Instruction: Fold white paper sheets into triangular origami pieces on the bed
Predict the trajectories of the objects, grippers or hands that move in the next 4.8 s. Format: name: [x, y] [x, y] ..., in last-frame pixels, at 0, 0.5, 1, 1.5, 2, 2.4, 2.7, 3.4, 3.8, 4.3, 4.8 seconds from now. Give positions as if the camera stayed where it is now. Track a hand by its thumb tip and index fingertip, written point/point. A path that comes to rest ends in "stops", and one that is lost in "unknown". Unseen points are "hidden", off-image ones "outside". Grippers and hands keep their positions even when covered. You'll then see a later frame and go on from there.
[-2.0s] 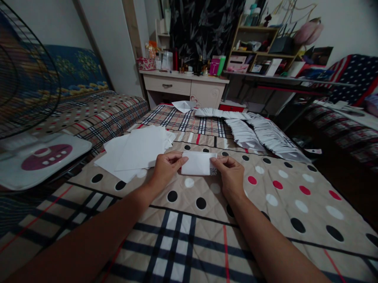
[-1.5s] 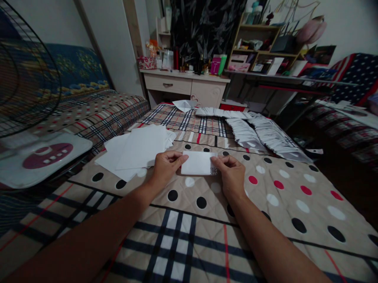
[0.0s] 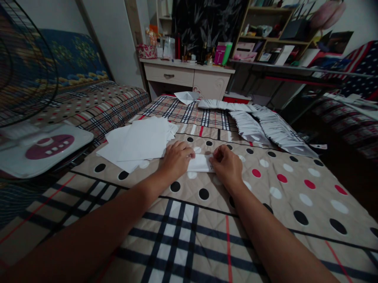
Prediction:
folded white paper with a printed character: [198, 163] [199, 163] [204, 163] [202, 162] [201, 162] [202, 165] [205, 160] [213, 149] [211, 148] [210, 151] [220, 144]
left hand: [190, 158]/[194, 158] [196, 168]/[197, 159] [194, 162]/[194, 152] [196, 168]/[196, 156] [197, 172]/[195, 148] [196, 165]/[197, 147] [200, 156]/[197, 149] [212, 161]/[204, 168] [207, 157]/[201, 167] [206, 154]/[196, 168] [194, 145]/[190, 165]
right hand: [214, 159]/[215, 156] [214, 155]/[215, 153] [164, 169]/[181, 142] [205, 167]/[216, 151] [206, 170]/[216, 155] [215, 160]/[219, 156] [223, 155]/[221, 158] [207, 161]/[208, 159] [217, 156]/[213, 166] [220, 155]/[220, 170] [235, 150]/[230, 169]

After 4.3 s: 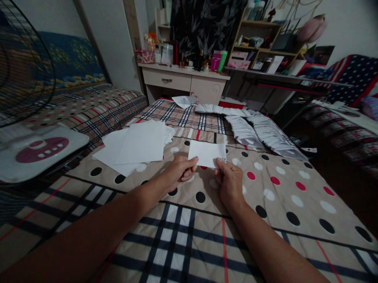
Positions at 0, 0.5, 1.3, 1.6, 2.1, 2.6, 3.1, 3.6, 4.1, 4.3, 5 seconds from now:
folded white paper with a printed character: [207, 154] [216, 148] [234, 143] [220, 146] [204, 161] [205, 169] [203, 172] [203, 173] [202, 162] [205, 172] [198, 171]
left hand: [203, 158]/[192, 171] [191, 148]/[187, 168] [190, 154]/[198, 156] [188, 153]/[192, 157] [182, 147]/[185, 157] [188, 151]/[199, 155] [195, 159]/[205, 161] [201, 166]/[209, 168] [208, 181]/[218, 179] [201, 164]/[208, 164] [200, 174]/[195, 151]
right hand: [216, 158]/[216, 173] [230, 153]/[226, 172] [240, 152]/[235, 168] [229, 153]/[226, 168] [213, 164]/[223, 177] [219, 159]/[216, 158] [215, 162]/[213, 163] [216, 163]/[214, 165] [218, 166]/[217, 168] [223, 161]/[221, 164] [208, 167]/[210, 165]

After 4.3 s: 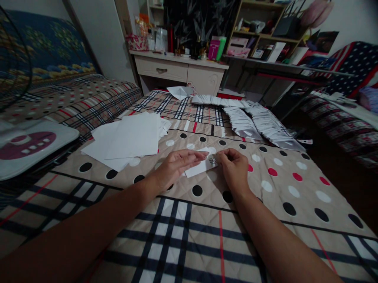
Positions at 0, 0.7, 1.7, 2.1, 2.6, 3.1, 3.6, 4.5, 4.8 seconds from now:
folded white paper with a printed character: [201, 165] [195, 164] [200, 151] [201, 152] [205, 156] [199, 158] [200, 156] stops
left hand: [197, 156]/[204, 156] [197, 167]/[191, 143] [188, 154]/[187, 149] [190, 159]/[186, 131] [193, 167]/[196, 172] [191, 172]/[193, 176] [194, 177]/[199, 175] [195, 167]/[186, 173] [195, 168]/[185, 172]
right hand: [220, 154]/[218, 157] [205, 160]/[207, 158] [220, 150]/[216, 158] [209, 157]/[212, 161] [215, 154]/[222, 146] [213, 160]/[214, 159] [210, 165]/[214, 164] stops

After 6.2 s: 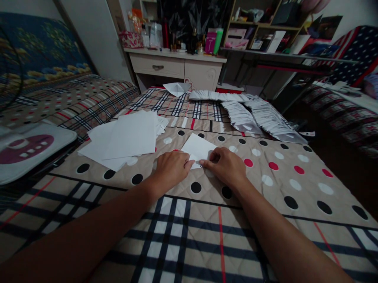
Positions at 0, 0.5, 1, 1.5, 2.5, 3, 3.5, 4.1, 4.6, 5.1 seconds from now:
left hand: [192, 162]/[185, 165] [189, 162]/[193, 155] [188, 162]/[197, 163] [190, 161]/[191, 161] [191, 162]/[191, 157] stops
right hand: [201, 160]/[213, 162] [206, 163]/[213, 161] [213, 153]/[218, 146] [222, 156]/[209, 151] [207, 172]/[196, 167] stops

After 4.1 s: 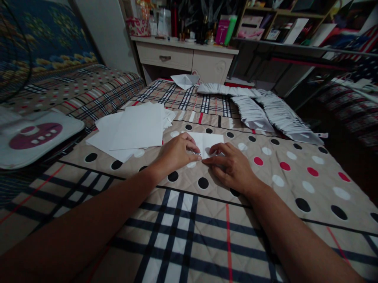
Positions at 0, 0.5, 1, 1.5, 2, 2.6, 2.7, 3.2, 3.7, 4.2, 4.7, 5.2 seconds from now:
left hand: [201, 158]/[200, 153] [200, 158]/[200, 153] [198, 151]/[199, 152] [201, 158]/[200, 152] [203, 160]/[204, 161] [205, 160]/[203, 161] [204, 161]/[204, 158] [204, 161]/[209, 152] [204, 161]/[211, 151] stops
right hand: [213, 167]/[202, 162] [214, 167]/[202, 162] [215, 168]/[203, 163] [222, 156]/[213, 155] [217, 157]/[211, 157] [218, 154]/[220, 153] [218, 153]/[220, 154] [217, 151]/[221, 151] stops

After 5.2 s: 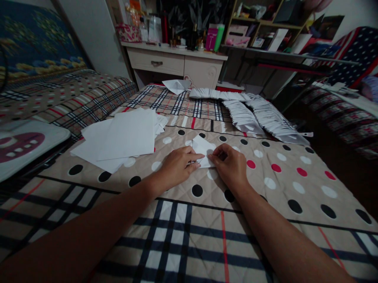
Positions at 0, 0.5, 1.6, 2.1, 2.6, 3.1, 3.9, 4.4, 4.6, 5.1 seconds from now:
folded white paper with a printed character: [201, 152] [201, 149] [205, 155] [203, 156] [202, 161] [206, 163] [206, 160] [206, 160] [206, 159] [203, 161]
left hand: [198, 164]/[206, 157] [197, 166]/[201, 166] [203, 161]/[211, 144] [199, 156]/[197, 152] [196, 168]/[204, 148] [202, 180]/[206, 176] [203, 176]/[202, 175] [202, 175]/[204, 176] [203, 175]/[204, 172] [199, 164]/[199, 159]
right hand: [211, 155]/[214, 156] [211, 156]/[207, 156] [218, 167]/[213, 162] [219, 163]/[212, 161] [211, 169]/[207, 166] [209, 174]/[208, 168] [209, 178]/[207, 167] [207, 178]/[208, 173] [205, 178]/[208, 173] [207, 179]/[207, 170]

